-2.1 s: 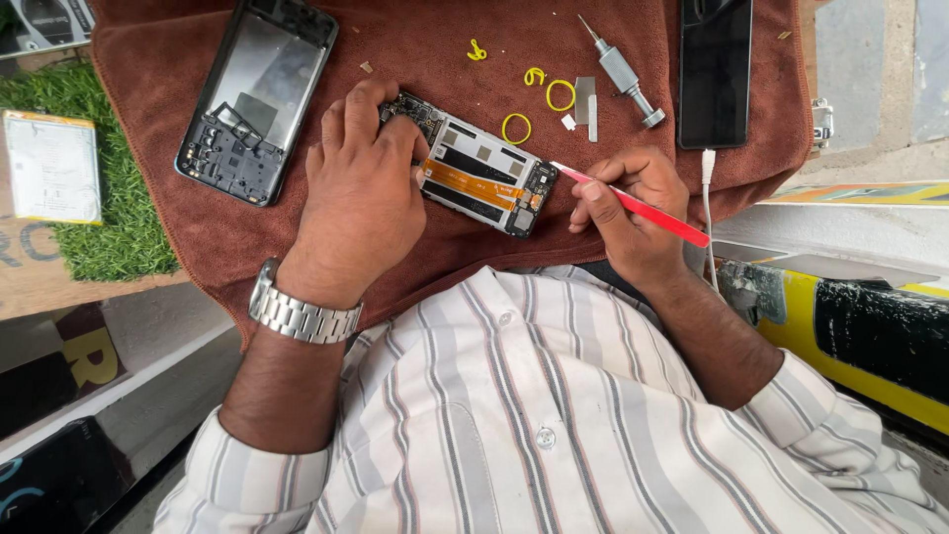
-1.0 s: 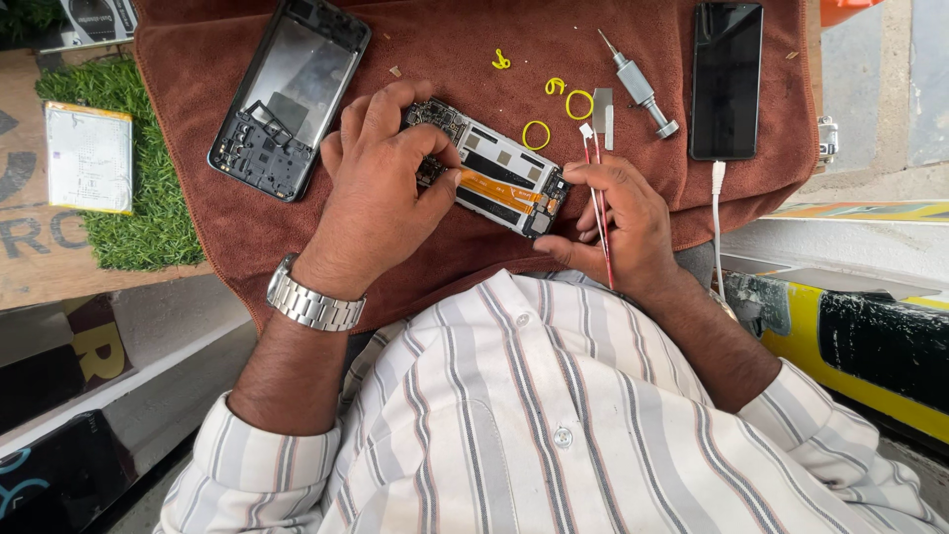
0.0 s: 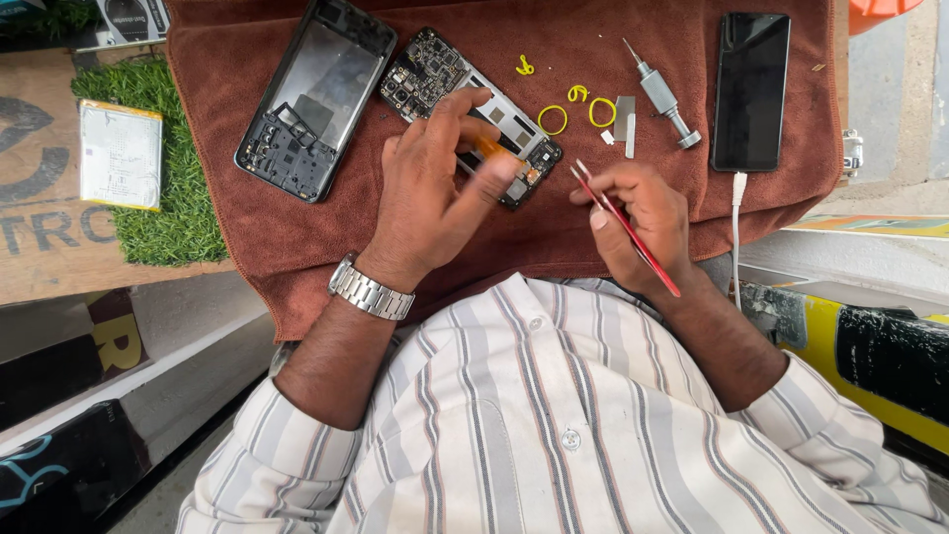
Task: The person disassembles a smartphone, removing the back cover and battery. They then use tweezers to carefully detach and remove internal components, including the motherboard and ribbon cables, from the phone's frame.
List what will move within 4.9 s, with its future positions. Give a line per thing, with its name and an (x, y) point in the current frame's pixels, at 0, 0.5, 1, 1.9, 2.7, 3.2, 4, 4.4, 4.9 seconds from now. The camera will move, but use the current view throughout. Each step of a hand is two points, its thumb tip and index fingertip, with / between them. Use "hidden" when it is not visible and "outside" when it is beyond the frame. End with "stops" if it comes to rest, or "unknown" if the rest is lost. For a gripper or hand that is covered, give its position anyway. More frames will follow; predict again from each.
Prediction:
red tweezers: (626, 227) (580, 233) (568, 232) (567, 227) (585, 215) (570, 179) (554, 194) stops
left hand: (512, 170)/(478, 89) (497, 179)/(506, 149) (502, 181)/(508, 155) (514, 190)/(509, 157) (492, 173)/(484, 161) (496, 173)/(492, 163) (502, 166)/(489, 166) (500, 161)/(487, 164) (502, 157)/(488, 161)
right hand: (592, 208)/(590, 183) (554, 223)/(559, 205) (542, 225)/(549, 213) (530, 229)/(546, 197) (555, 212)/(563, 185) (529, 180)/(541, 155) (517, 183)/(526, 169) stops

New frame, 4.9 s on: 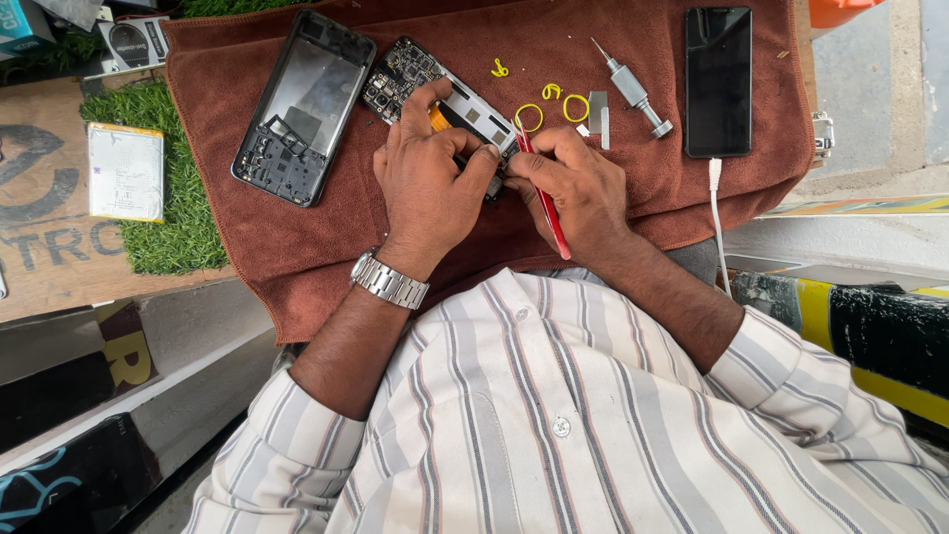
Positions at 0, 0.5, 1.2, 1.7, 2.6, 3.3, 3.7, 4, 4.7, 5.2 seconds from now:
red tweezers: (543, 190) (543, 191) (598, 159) (575, 230) (547, 230) (537, 234) (538, 230) (541, 236) (551, 210) (549, 208)
orange ribbon cable: (440, 119) (440, 119) (440, 119) (440, 119) (440, 119) (440, 119) (440, 119) (440, 119) (440, 119) (412, 142)
small speaker module: (495, 184) (496, 185) (558, 127) (537, 144) stops
left hand: (493, 156)/(480, 161) (490, 149)/(478, 158) (474, 158)/(471, 143) (453, 173)/(469, 133) (482, 195)/(473, 180) (494, 216)/(475, 189) (490, 207)/(471, 196) (484, 201)/(470, 196) (497, 194)/(479, 169) (495, 177)/(480, 171)
right hand: (508, 185)/(514, 167) (506, 190)/(512, 176) (562, 144)/(570, 136) (547, 212)/(546, 197) (523, 226)/(520, 211) (517, 223)/(512, 215) (514, 227)/(513, 217) (520, 225)/(517, 211) (530, 201)/(534, 178) (516, 196)/(518, 167)

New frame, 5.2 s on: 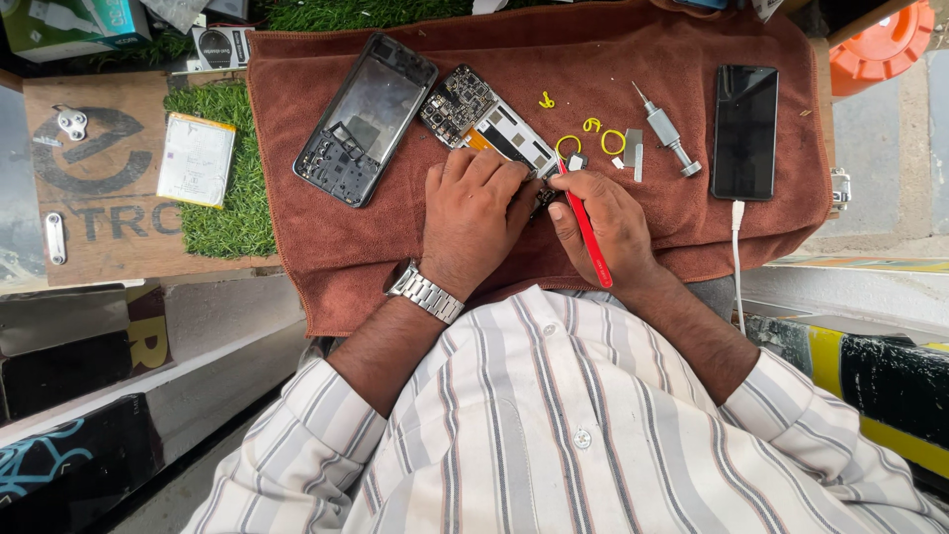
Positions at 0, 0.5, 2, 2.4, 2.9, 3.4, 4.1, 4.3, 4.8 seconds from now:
red tweezers: (584, 223) (582, 222) (617, 212) (596, 237) (586, 236) (598, 225) (620, 193) (637, 162) (635, 160)
orange ribbon cable: (479, 142) (480, 141) (357, 81) (361, 71) stops
small speaker module: (575, 162) (575, 162) (575, 162) (575, 162) (575, 162) (575, 162) (575, 162) (575, 162) (607, 133)
small black circuit board: (556, 174) (556, 174) (556, 174) (556, 174) (554, 175) (502, 90) stops
left hand: (535, 189)/(522, 182) (533, 188)/(521, 177) (380, 126)/(349, 105) (527, 220)/(514, 167) (535, 217)/(514, 177) (536, 221)/(514, 176) (514, 178)/(499, 128) (512, 147)/(482, 93) (537, 147)/(490, 70)
right hand: (554, 209)/(559, 182) (551, 209)/(554, 186) (596, 193)/(590, 182) (570, 223)/(572, 210) (563, 222)/(564, 216) (575, 206)/(580, 198) (595, 176)/(594, 158) (600, 153)/(624, 139) (604, 155)/(622, 137)

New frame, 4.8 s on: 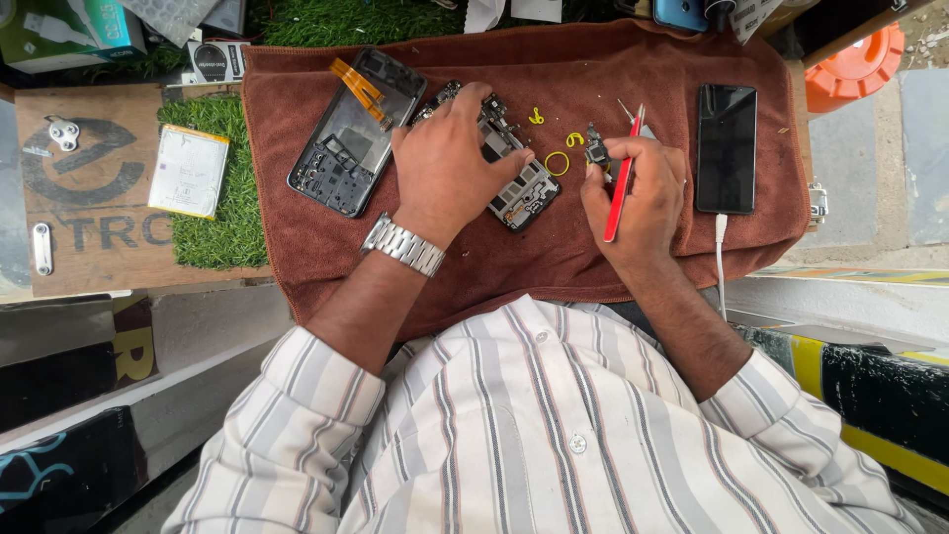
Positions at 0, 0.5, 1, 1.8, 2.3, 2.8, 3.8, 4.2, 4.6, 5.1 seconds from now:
red tweezers: (624, 175) (624, 192) (608, 198) (595, 200) (605, 207) (607, 212) (563, 246) (557, 252) (554, 255) (569, 243)
orange ribbon cable: (360, 89) (360, 89) (360, 89) (360, 89) (346, 102) (359, 105) (383, 133) stops
small speaker module: (596, 148) (590, 168) (427, 151) hidden hidden hidden (346, 143) stops
small black circuit board: (494, 108) (507, 185) (468, 165) (407, 131) stops
left hand: (529, 161)/(483, 87) (525, 212)/(491, 133) (426, 171)/(435, 132) (378, 94)/(365, 75) (365, 151)/(357, 129) (347, 136)/(353, 119) (508, 243)/(499, 178) (505, 236)/(497, 181) stops
right hand: (594, 170)/(611, 152) (586, 187)/(609, 172) (562, 201)/(588, 182) (557, 202)/(579, 177) (587, 195)/(581, 183) (598, 198)/(589, 174) (540, 240)/(543, 225) (537, 245)/(538, 230) (536, 251)/(535, 241) (550, 229)/(558, 216)

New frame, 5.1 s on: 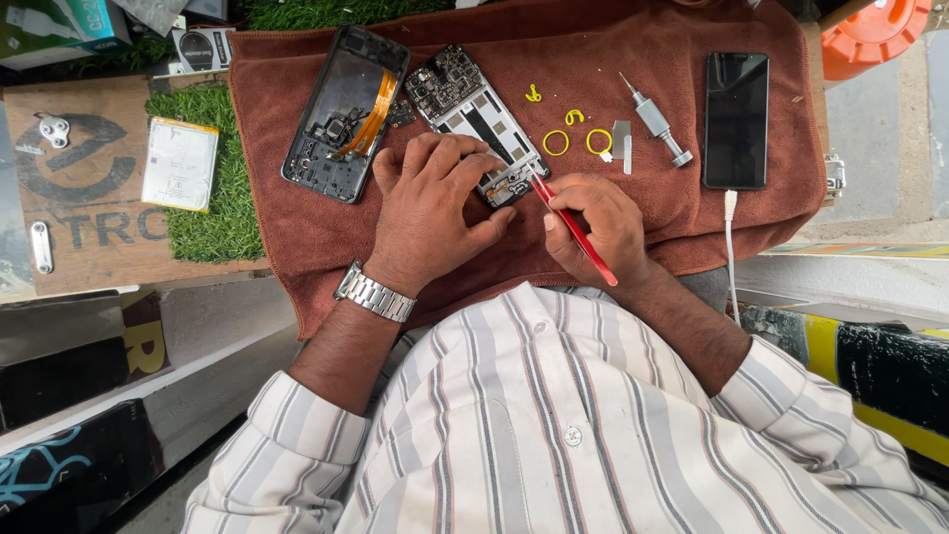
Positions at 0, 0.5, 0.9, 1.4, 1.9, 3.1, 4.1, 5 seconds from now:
red tweezers: (572, 227) (633, 183) (613, 198) (592, 219) (595, 225) (600, 223) (604, 206) (581, 225)
phone inner frame: (476, 128) (473, 129) (462, 177) (466, 189) stops
phone motherboard: (443, 82) (443, 82) (443, 82) (443, 82) (443, 82) (510, 155) (336, 121) (338, 123)
left hand: (511, 218)/(496, 164) (554, 194)/(525, 148) (480, 232)/(452, 219) (479, 231)/(481, 139) (480, 230)/(483, 143) (519, 194)/(480, 129) (306, 123)/(293, 113) (523, 217)/(491, 148)
right hand: (552, 213)/(560, 199) (625, 160)/(607, 147) (592, 181)/(590, 157) (568, 205)/(564, 185) (572, 213)/(566, 194) (578, 207)/(579, 196) (583, 192)/(586, 177) (557, 206)/(558, 190)

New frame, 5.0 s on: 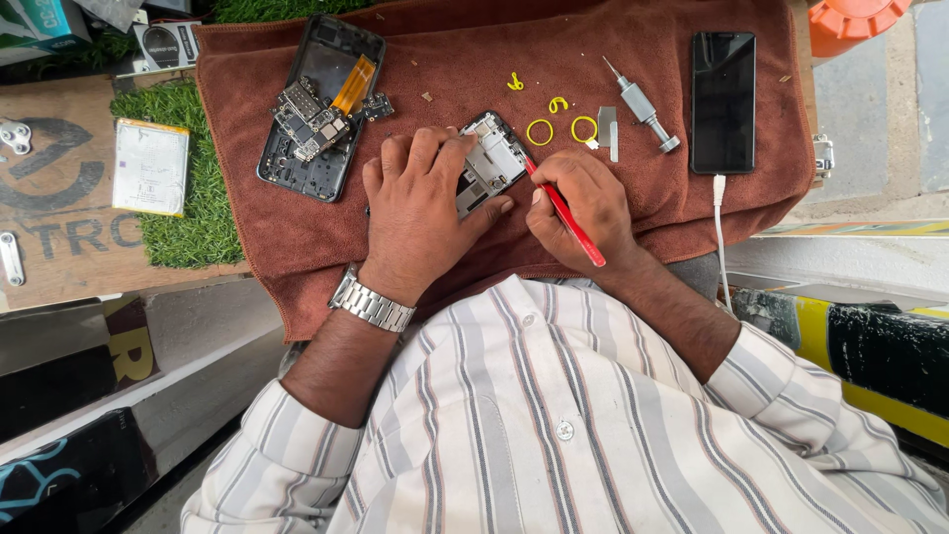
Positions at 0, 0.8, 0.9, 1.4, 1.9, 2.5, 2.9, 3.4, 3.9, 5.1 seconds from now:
red tweezers: (565, 212) (531, 220) (533, 220) (552, 203) (565, 204) (587, 186) (571, 198) (576, 195) (563, 210) (576, 198)
phone inner frame: (449, 184) (447, 184) (447, 184) (447, 185) (449, 180) (450, 181) (450, 181) (452, 176) (477, 201) (477, 199)
left hand: (506, 206)/(470, 136) (499, 204)/(469, 140) (499, 204)/(469, 141) (503, 204)/(467, 139) (502, 208)/(482, 155) (367, 130)/(349, 118) (335, 134)/(313, 108) (444, 172)/(425, 138) (484, 209)/(450, 141) (489, 206)/(441, 125)
right hand: (540, 194)/(541, 178) (516, 204)/(514, 185) (516, 203)/(514, 184) (529, 189)/(542, 181) (533, 193)/(543, 193) (558, 173)/(559, 171) (541, 197)/(544, 183) (541, 191)/(545, 179) (532, 199)/(537, 186) (546, 193)/(548, 181)

